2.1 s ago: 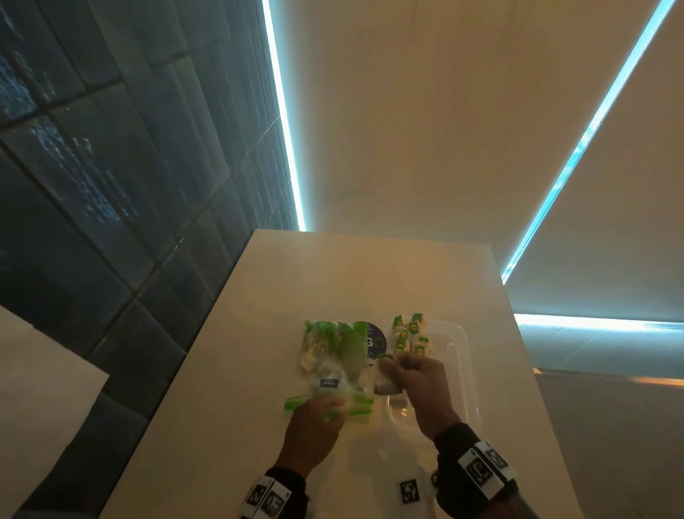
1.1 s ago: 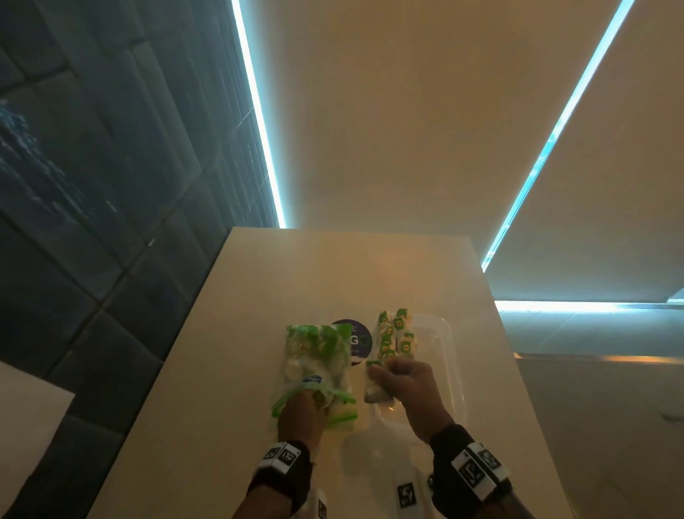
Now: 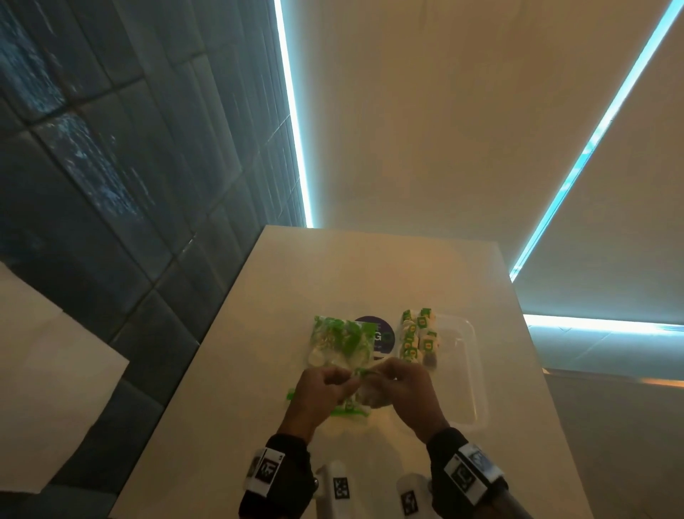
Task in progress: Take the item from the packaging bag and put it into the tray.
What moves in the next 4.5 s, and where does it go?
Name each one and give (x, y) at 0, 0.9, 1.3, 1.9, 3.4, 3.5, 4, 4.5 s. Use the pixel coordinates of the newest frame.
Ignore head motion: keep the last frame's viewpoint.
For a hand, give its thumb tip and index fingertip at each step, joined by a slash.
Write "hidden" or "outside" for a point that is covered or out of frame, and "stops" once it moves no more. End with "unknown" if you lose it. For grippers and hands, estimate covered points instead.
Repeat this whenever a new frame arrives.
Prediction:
first bunch of green-tagged tea bags: (370, 387) (369, 373) (381, 361) (394, 355) (373, 374) (371, 374) (359, 375) (370, 374)
left hand: (357, 382)/(356, 377) (353, 377)/(361, 357) (376, 399)/(375, 371) (366, 384)/(365, 380) (366, 364)/(360, 364) (369, 367)/(357, 366) (352, 370)/(343, 357) (366, 369)/(358, 360)
right hand: (370, 375)/(370, 378) (371, 360)/(369, 363) (383, 350)/(379, 356) (394, 337)/(387, 340) (372, 361)/(370, 364) (368, 364)/(368, 365) (369, 370)/(356, 378) (379, 372)/(372, 376)

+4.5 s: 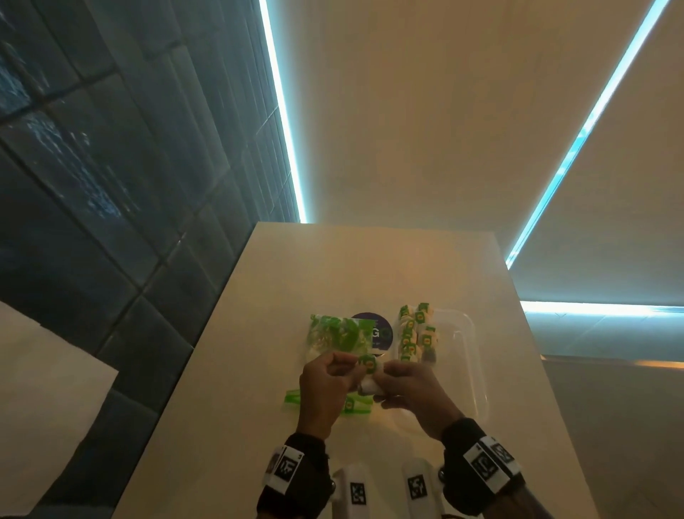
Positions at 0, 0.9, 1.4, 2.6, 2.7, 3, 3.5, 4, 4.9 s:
clear zip bag with green print: (337, 349) (337, 349) (337, 349) (339, 336) (340, 335) (337, 339) (329, 349) (326, 353) (325, 357)
first bunch of green-tagged tea bags: (369, 376) (409, 391) (409, 393) hidden hidden hidden hidden hidden hidden
left hand: (364, 370)/(356, 361) (336, 417)/(335, 398) (344, 410)/(343, 388) (356, 377)/(351, 351) (357, 375)/(351, 346) (351, 384)/(346, 377) (363, 382)/(352, 361) (343, 387)/(342, 379) (351, 380)/(348, 377)
right hand: (378, 373)/(371, 377) (409, 393)/(412, 389) (405, 391)/(409, 396) (375, 367)/(361, 369) (373, 367)/(361, 367) (357, 361)/(359, 366) (361, 357)/(358, 363) (351, 385)/(356, 384) (355, 371)/(354, 377)

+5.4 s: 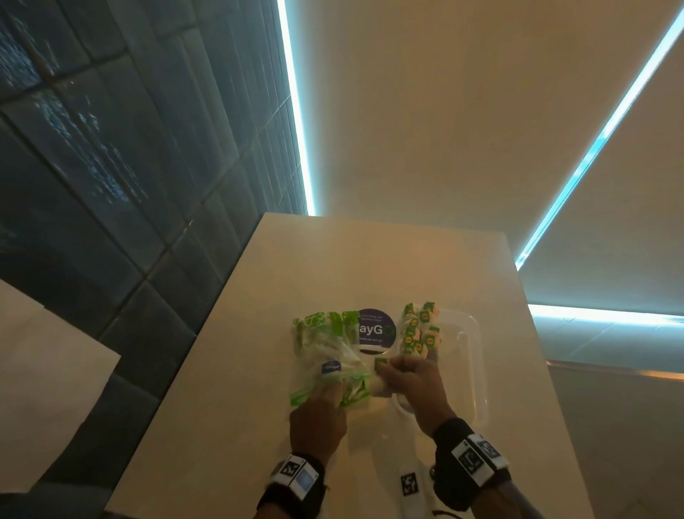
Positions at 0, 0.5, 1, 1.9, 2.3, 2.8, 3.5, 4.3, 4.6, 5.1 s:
second bunch of green-tagged tea bags: (381, 377) (371, 388) (359, 382) (357, 381) (368, 390) (369, 376) (364, 369) (359, 365) (363, 354) (373, 349)
left hand: (344, 405)/(346, 386) (345, 384)/(343, 384) (338, 371)/(351, 356) (358, 380)/(355, 368) (352, 384)/(360, 368) (360, 393)/(361, 379) (352, 364)/(350, 355) (349, 353)/(349, 349) (346, 353)/(356, 343) (353, 351)/(365, 355)
right hand: (381, 369)/(381, 375) (372, 384)/(379, 385) (360, 373)/(359, 376) (358, 378)/(364, 376) (367, 379)/(370, 376) (371, 362)/(374, 358) (365, 358)/(366, 355) (362, 354)/(365, 352) (366, 346)/(370, 340) (377, 340)/(375, 336)

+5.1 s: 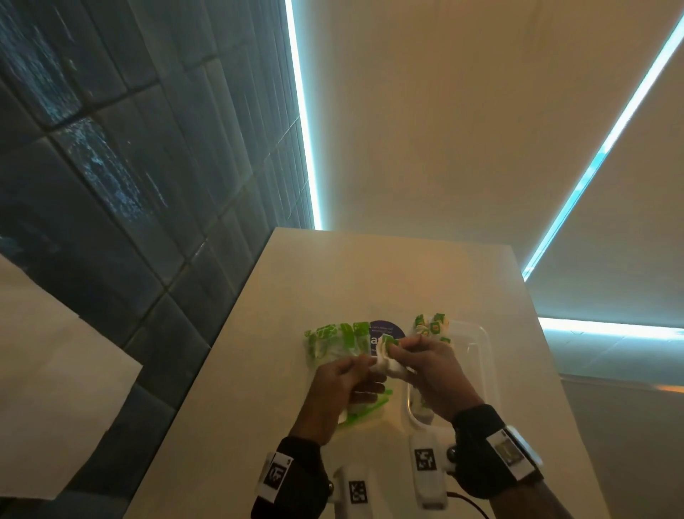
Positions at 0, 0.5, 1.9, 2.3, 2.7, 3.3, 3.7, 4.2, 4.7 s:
clear zip bag with green print: (340, 355) (340, 355) (340, 355) (340, 355) (347, 359) (350, 363) (347, 365) (344, 371) (344, 371)
second bunch of green-tagged tea bags: (389, 357) (376, 367) (442, 371) (439, 377) (442, 371) stops
left hand: (369, 360)/(380, 364) (381, 369)/(380, 369) (359, 423)/(357, 394) (359, 420)/(358, 390) (352, 423)/(361, 401) (366, 393)/(364, 397) (362, 391)/(360, 394) (356, 396)/(360, 389) (356, 397)/(350, 393)
right hand: (392, 349)/(390, 345) (389, 364)/(385, 364) (443, 371)/(446, 367) (444, 386)/(438, 380) (364, 397)/(364, 367) (373, 372)/(372, 379) (368, 372)/(370, 377) (364, 389)/(369, 386) (366, 394)/(361, 395)

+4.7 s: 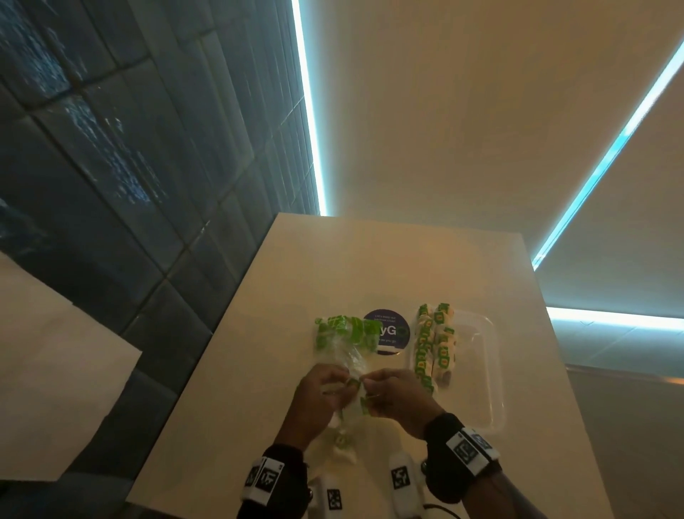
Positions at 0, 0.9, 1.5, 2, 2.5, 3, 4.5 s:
third bunch of green-tagged tea bags: (355, 398) (369, 383) (392, 384) (365, 389) (371, 386) (369, 385) (391, 386)
white tea bag with green tag: (343, 446) (343, 446) (347, 441) (353, 390) hidden hidden hidden
left hand: (355, 388)/(349, 383) (341, 419)/(339, 426) (357, 450)/(341, 448) (358, 384)/(356, 375) (366, 383)/(359, 374) (362, 383)/(359, 375) (349, 391)/(348, 390)
right hand: (365, 384)/(361, 385) (372, 368)/(367, 374) (394, 372)/(387, 370) (367, 376)/(369, 383) (374, 371)/(377, 367) (372, 372)/(367, 371) (392, 374)/(391, 374)

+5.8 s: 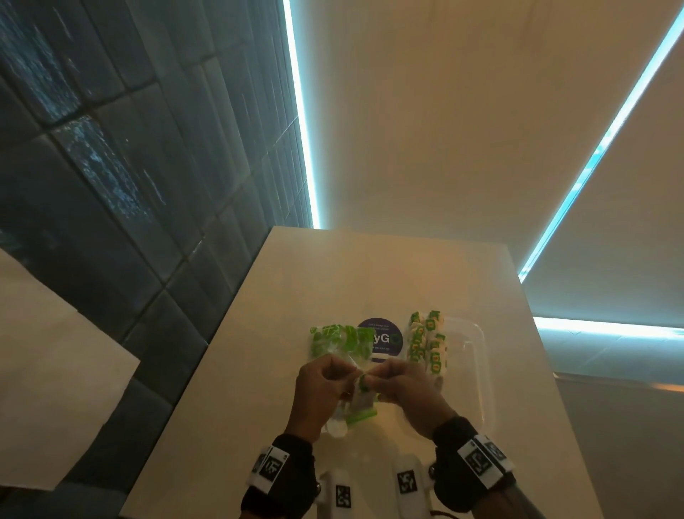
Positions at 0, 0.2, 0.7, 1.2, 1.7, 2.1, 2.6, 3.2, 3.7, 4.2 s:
third bunch of green-tagged tea bags: (362, 393) (363, 392) (367, 384) (362, 369) (409, 365) (443, 390) (436, 383) (437, 383) (438, 383) hidden
white tea bag with green tag: hidden hidden hidden hidden hidden hidden hidden (344, 399) (363, 381) (387, 384)
left hand: (360, 378)/(355, 375) (358, 375)/(359, 372) (361, 377)/(359, 374) (358, 361)/(355, 355) (359, 387)/(357, 387) (340, 432)/(335, 405) (332, 426)/(336, 417) (346, 404)/(344, 404) (366, 393)/(360, 388) (324, 416)/(332, 405)
right hand: (367, 381)/(367, 381) (365, 380)/(365, 381) (368, 374)/(372, 363) (368, 365)/(366, 365) (411, 359)/(408, 360) (444, 388)/(446, 388) (433, 387)/(443, 380) (404, 372)/(401, 369) (366, 374)/(364, 379) (388, 375)/(387, 378)

